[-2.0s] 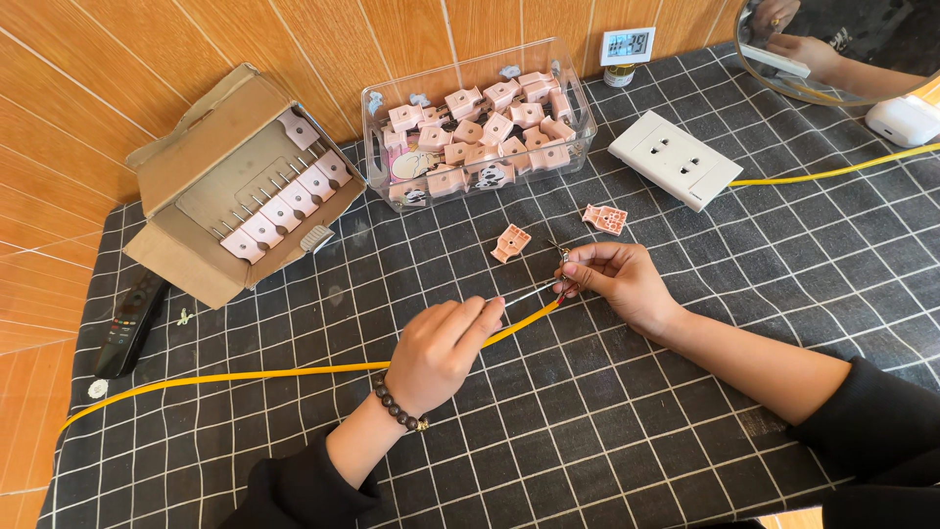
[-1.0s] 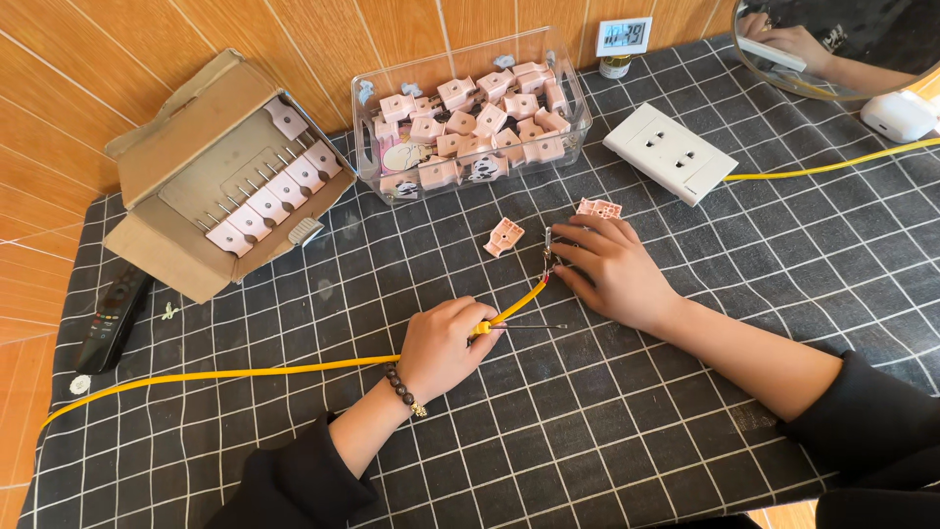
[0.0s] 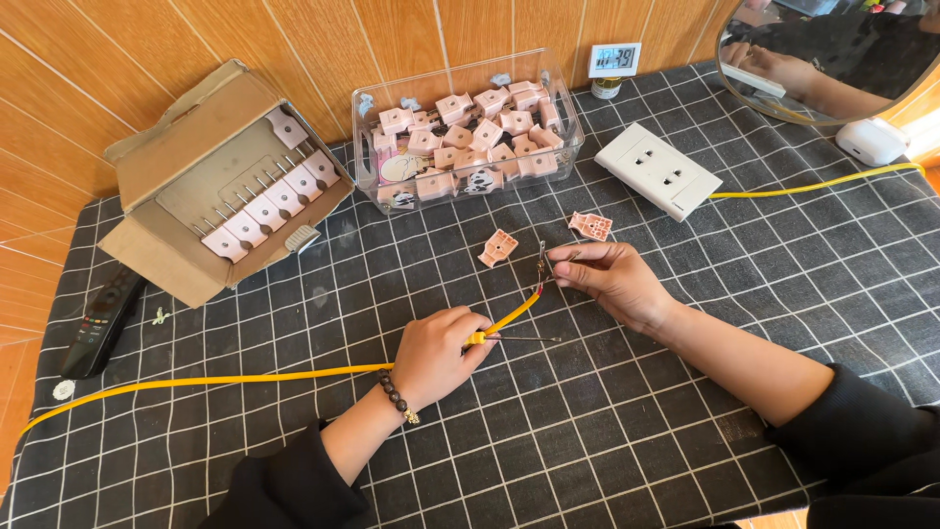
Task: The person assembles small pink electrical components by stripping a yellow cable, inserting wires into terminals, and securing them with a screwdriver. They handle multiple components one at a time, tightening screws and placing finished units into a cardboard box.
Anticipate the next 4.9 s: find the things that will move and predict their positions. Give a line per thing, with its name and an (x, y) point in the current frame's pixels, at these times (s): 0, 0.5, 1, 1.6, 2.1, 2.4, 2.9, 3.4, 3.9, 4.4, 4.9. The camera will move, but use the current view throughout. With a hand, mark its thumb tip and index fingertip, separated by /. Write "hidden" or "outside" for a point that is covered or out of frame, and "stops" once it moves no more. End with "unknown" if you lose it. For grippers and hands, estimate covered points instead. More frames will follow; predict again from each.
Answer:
yellow-handled screwdriver: (480, 338) (481, 338) (482, 339) (481, 328) (480, 337) (483, 339) (481, 340) (484, 320) (476, 304) (473, 297) (475, 305)
left hand: (487, 341)/(488, 328) (489, 344)/(490, 330) (490, 345)/(491, 331) (487, 336)/(486, 323) (484, 339)/(490, 328) (487, 341)/(492, 332) (486, 343)/(493, 333) (489, 333)/(494, 308) (471, 308)/(472, 301) (467, 305)/(479, 301) (469, 315)/(472, 303)
right hand: (558, 269)/(551, 251) (561, 258)/(547, 251) (556, 266)/(548, 259) (558, 267)/(547, 260) (555, 273)/(546, 264) (553, 272)/(543, 266) (549, 271)/(541, 264) (552, 269)/(546, 264) (555, 266)/(550, 262) (550, 278)/(545, 271) (548, 278)/(543, 272)

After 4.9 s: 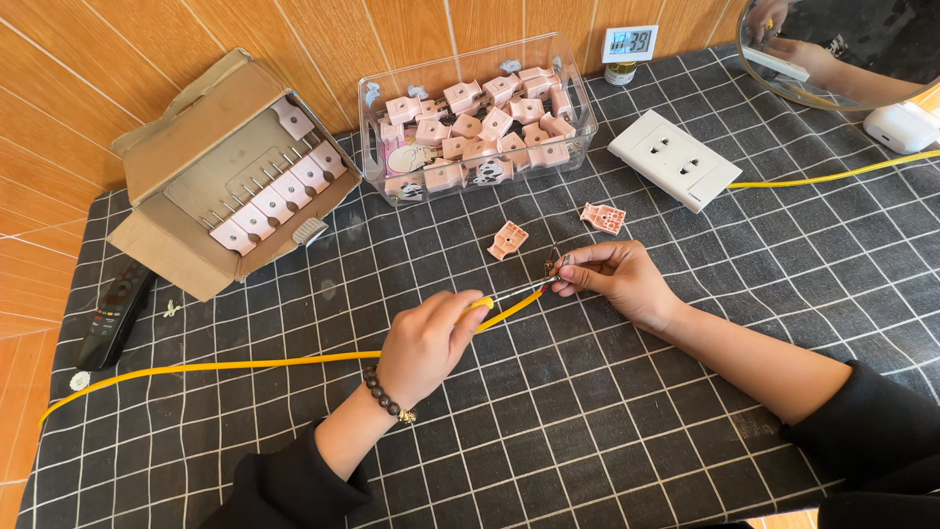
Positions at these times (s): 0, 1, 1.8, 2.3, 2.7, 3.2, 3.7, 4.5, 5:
yellow-handled screwdriver: (485, 301) (490, 307) (486, 307) (442, 272) (444, 267) (430, 283) stops
yellow cable with metal prongs: (300, 360) (300, 360) (298, 362) (298, 363) (297, 366) (298, 384) stops
pink plug casing half: (604, 217) (604, 217) (604, 217) (604, 217) (604, 217) (604, 217) (571, 249) (562, 266) (555, 267)
left hand: (479, 311)/(482, 298) (492, 317)/(498, 296) (484, 314)/(493, 301) (440, 279)/(446, 264) (487, 306)/(479, 284) (502, 339)/(512, 330) (503, 328)/(512, 308) (497, 328)/(525, 302) (494, 331)/(524, 303)
right hand: (559, 272)/(554, 266) (558, 272)/(551, 265) (557, 276)/(552, 271) (554, 271)/(548, 268) (555, 281)/(549, 280) (596, 234)/(619, 195) (572, 261)/(570, 248) (556, 276)/(549, 256) (549, 285)/(541, 262)

